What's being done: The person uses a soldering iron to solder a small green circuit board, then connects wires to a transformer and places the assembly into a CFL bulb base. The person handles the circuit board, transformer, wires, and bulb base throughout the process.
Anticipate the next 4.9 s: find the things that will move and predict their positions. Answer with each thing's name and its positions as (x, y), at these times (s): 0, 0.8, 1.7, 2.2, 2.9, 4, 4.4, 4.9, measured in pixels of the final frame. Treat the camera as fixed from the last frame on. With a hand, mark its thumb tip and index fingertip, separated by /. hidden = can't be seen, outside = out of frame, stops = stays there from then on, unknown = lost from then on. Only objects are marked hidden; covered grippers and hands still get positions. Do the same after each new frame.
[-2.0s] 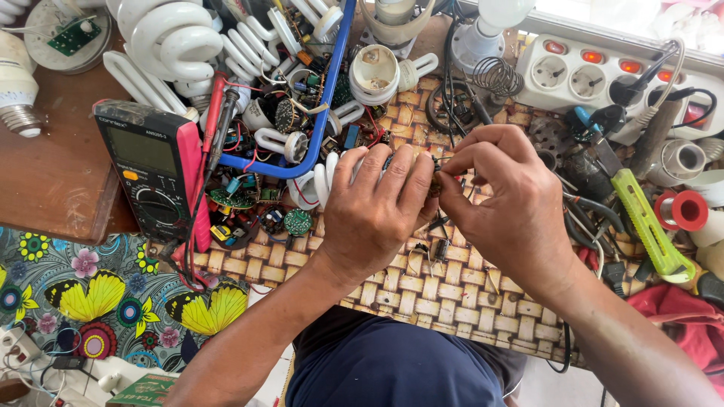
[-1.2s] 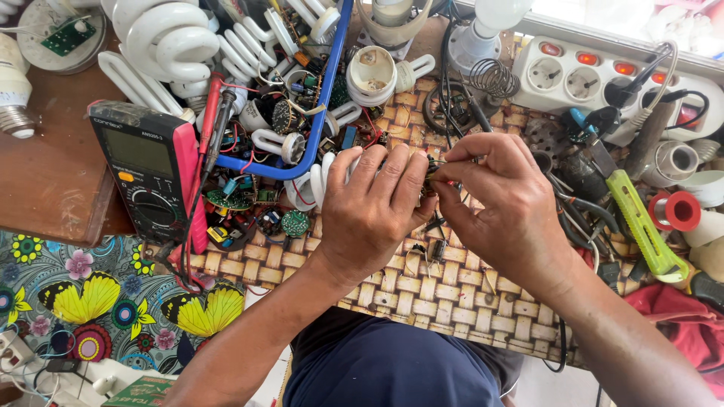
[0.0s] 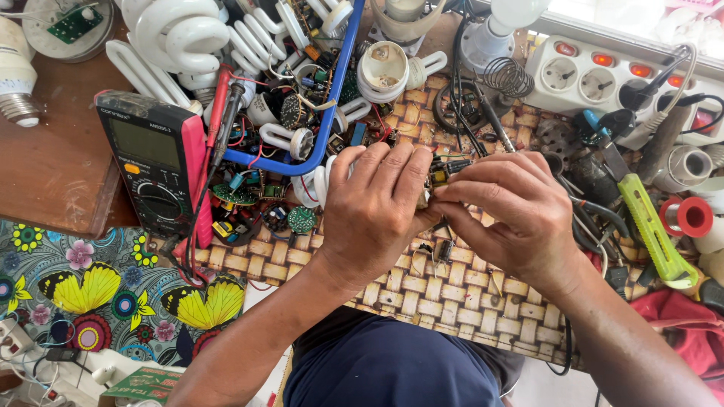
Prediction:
spiral CFL bulb with exposed circuit board: (368, 184) (369, 184) (368, 189) (368, 188) (400, 187) stops
left hand: (459, 199)/(424, 149) (443, 182)/(428, 153) (442, 181)/(421, 153) (441, 186)/(422, 157) (449, 196)/(423, 152) (439, 199)/(428, 145) (432, 200)/(422, 145) (431, 201)/(423, 147)
right hand: (436, 201)/(439, 194) (459, 186)/(450, 180) (446, 192)/(445, 188) (450, 185)/(447, 185) (484, 191)/(468, 186) (455, 214)/(463, 193) (453, 217)/(462, 193) (458, 210)/(458, 197)

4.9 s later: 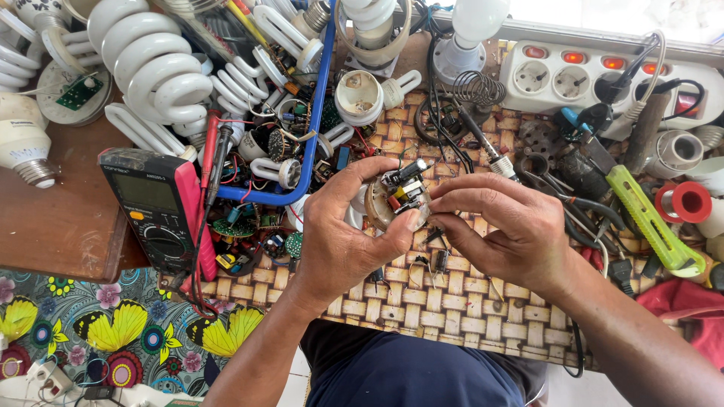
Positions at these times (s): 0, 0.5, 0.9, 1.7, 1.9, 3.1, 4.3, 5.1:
spiral CFL bulb with exposed circuit board: (377, 202) (383, 205) (385, 208) (406, 215) (404, 212) (385, 206) (383, 213) (390, 209)
left hand: (408, 214)/(395, 165) (414, 218)/(405, 169) (419, 222)/(408, 171) (443, 217)/(416, 180) (443, 216)/(415, 181) (420, 201)/(406, 169) (415, 202)/(408, 175) (427, 216)/(408, 172)
right hand: (434, 220)/(433, 208) (440, 215)/(442, 197) (442, 222)/(440, 204) (455, 207)/(460, 206) (450, 203)/(459, 215) (438, 212)/(445, 203) (432, 217)/(431, 199) (441, 203)/(442, 199)

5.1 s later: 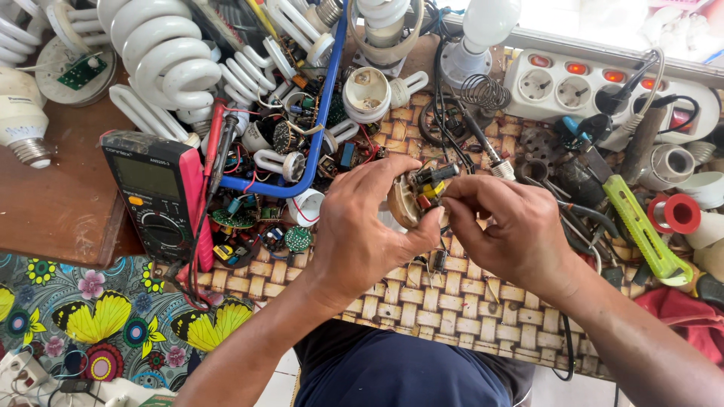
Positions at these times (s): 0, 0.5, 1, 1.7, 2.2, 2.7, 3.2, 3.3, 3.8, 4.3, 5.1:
spiral CFL bulb with exposed circuit board: (399, 203) (417, 213) (396, 200) (400, 211) (405, 212) (403, 215) (405, 218) (404, 216) (402, 216) (413, 242) (395, 223)
left hand: (436, 212)/(419, 168) (451, 214)/(432, 174) (433, 207)/(414, 156) (434, 221)/(432, 177) (436, 215)/(427, 172) (434, 220)/(434, 178) (442, 235)/(442, 191) (442, 235)/(435, 185) (434, 227)/(429, 180) (439, 233)/(444, 197) (434, 238)/(408, 184)
right hand: (448, 201)/(450, 196) (453, 204)/(450, 212) (470, 188)/(470, 184) (460, 232)/(461, 215) (454, 204)/(479, 235) (478, 228)/(461, 216) (457, 240)/(458, 228) (461, 227)/(462, 216) (474, 222)/(473, 205) (482, 255)/(468, 240) (478, 208)/(462, 214)

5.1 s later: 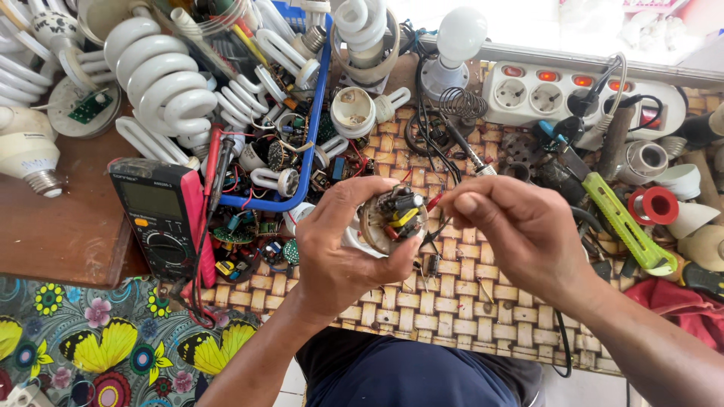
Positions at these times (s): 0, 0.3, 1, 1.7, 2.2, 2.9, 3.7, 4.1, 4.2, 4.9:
spiral CFL bulb with exposed circuit board: (379, 225) (385, 227) (391, 224) (393, 235) (402, 250) (404, 262) (399, 259) (389, 228) (385, 227) (364, 229)
left hand: (416, 236)/(388, 188) (416, 246)/(391, 195) (406, 262)/(384, 184) (434, 272)/(398, 199) (404, 241)/(397, 189) (399, 228)/(411, 194) (400, 229)/(417, 205) (411, 237)/(398, 198) (413, 236)/(389, 194) (387, 215)/(370, 184)
right hand: (453, 207)/(441, 214) (442, 218)/(425, 219) (445, 229)/(430, 215) (451, 218)/(441, 207) (454, 222)/(445, 200) (452, 222)/(451, 214) (446, 235)/(440, 221) (441, 222)/(435, 210) (439, 212)/(430, 202) (439, 235)/(430, 226)

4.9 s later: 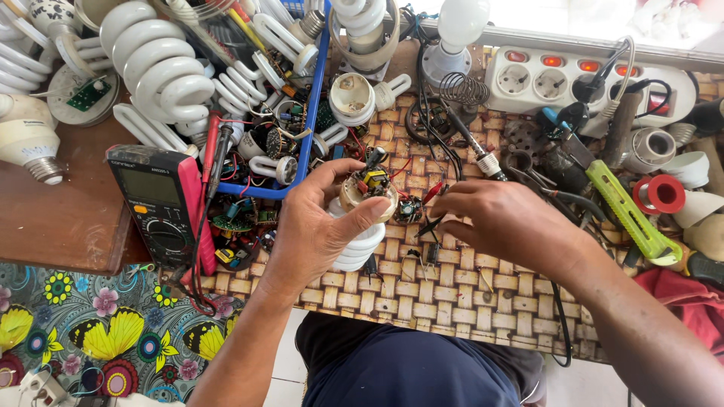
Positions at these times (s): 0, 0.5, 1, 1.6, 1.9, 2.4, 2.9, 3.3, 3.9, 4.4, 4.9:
spiral CFL bulb with exposed circuit board: (361, 217) (353, 216) (358, 217) (361, 216) (363, 216) (356, 211) (381, 234) (383, 235) (385, 234) stops
black alligator clip lead: (429, 226) (427, 233) (395, 230) (395, 230) (396, 231) (433, 203) (424, 198) (423, 200) (426, 199) stops
left hand: (383, 202)/(367, 172) (371, 204)/(355, 171) (378, 208)/(363, 173) (383, 207)/(367, 173) (387, 209)/(371, 174) (393, 226)/(372, 181) (415, 259)/(399, 204) (419, 262)/(406, 205) (421, 259)/(408, 207) (422, 258)/(409, 206) (424, 255)/(410, 201)
right hand: (438, 224)/(429, 215) (431, 241)/(421, 231) (463, 168)/(459, 161) (438, 203)/(433, 194) (407, 237)/(399, 230) (426, 220)/(427, 208) (437, 205)/(430, 187) (450, 195)/(431, 194) (447, 196)/(434, 191) (448, 198)/(435, 191) (444, 199)/(433, 183)

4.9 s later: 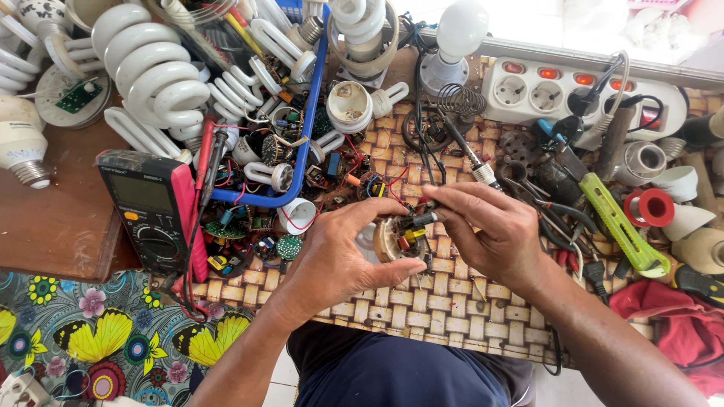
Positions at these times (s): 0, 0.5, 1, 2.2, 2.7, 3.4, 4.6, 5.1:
spiral CFL bulb with exposed circuit board: (382, 240) (368, 232) (401, 225) (411, 214) (407, 215) (395, 215) (423, 211) (421, 209)
black alligator clip lead: (425, 207) (446, 140) (446, 140) (446, 140) (446, 140) (446, 140) hidden hidden
black power plug: (568, 129) hidden hidden (570, 86) (547, 94) stops
left hand: (420, 267)/(407, 212) (368, 194)/(379, 192) (404, 173)/(429, 188) (417, 168)/(429, 179) (420, 178)/(425, 179) (414, 194)/(418, 179) (451, 193)/(446, 177) (447, 193)/(442, 175)
right hand: (441, 210)/(430, 194) (590, 101)/(581, 87) (602, 87)/(620, 94) (589, 67)/(598, 62) (557, 82)/(580, 78) stops

